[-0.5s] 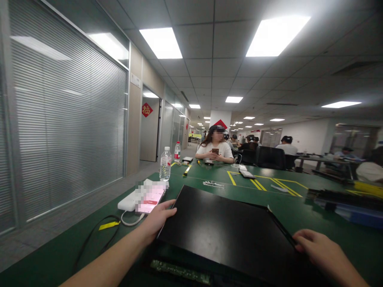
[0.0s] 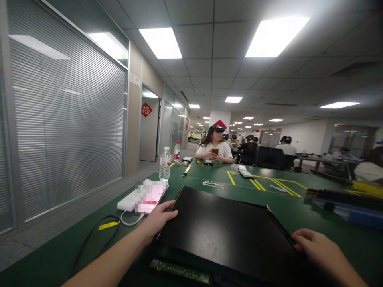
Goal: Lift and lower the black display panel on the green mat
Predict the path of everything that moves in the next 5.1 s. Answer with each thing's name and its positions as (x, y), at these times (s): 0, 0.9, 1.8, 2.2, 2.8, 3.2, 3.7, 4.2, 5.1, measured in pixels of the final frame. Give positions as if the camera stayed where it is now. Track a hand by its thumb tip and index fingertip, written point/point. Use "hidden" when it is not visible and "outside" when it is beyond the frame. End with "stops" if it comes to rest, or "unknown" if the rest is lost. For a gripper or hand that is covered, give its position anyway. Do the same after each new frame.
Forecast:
left hand: (183, 213)/(184, 206) (178, 221)/(178, 212) (171, 267)/(191, 232) (168, 266)/(192, 236) (173, 230)/(180, 212) (169, 222)/(179, 213) (169, 217)/(176, 197) (173, 207)/(172, 197) (178, 214)/(182, 205)

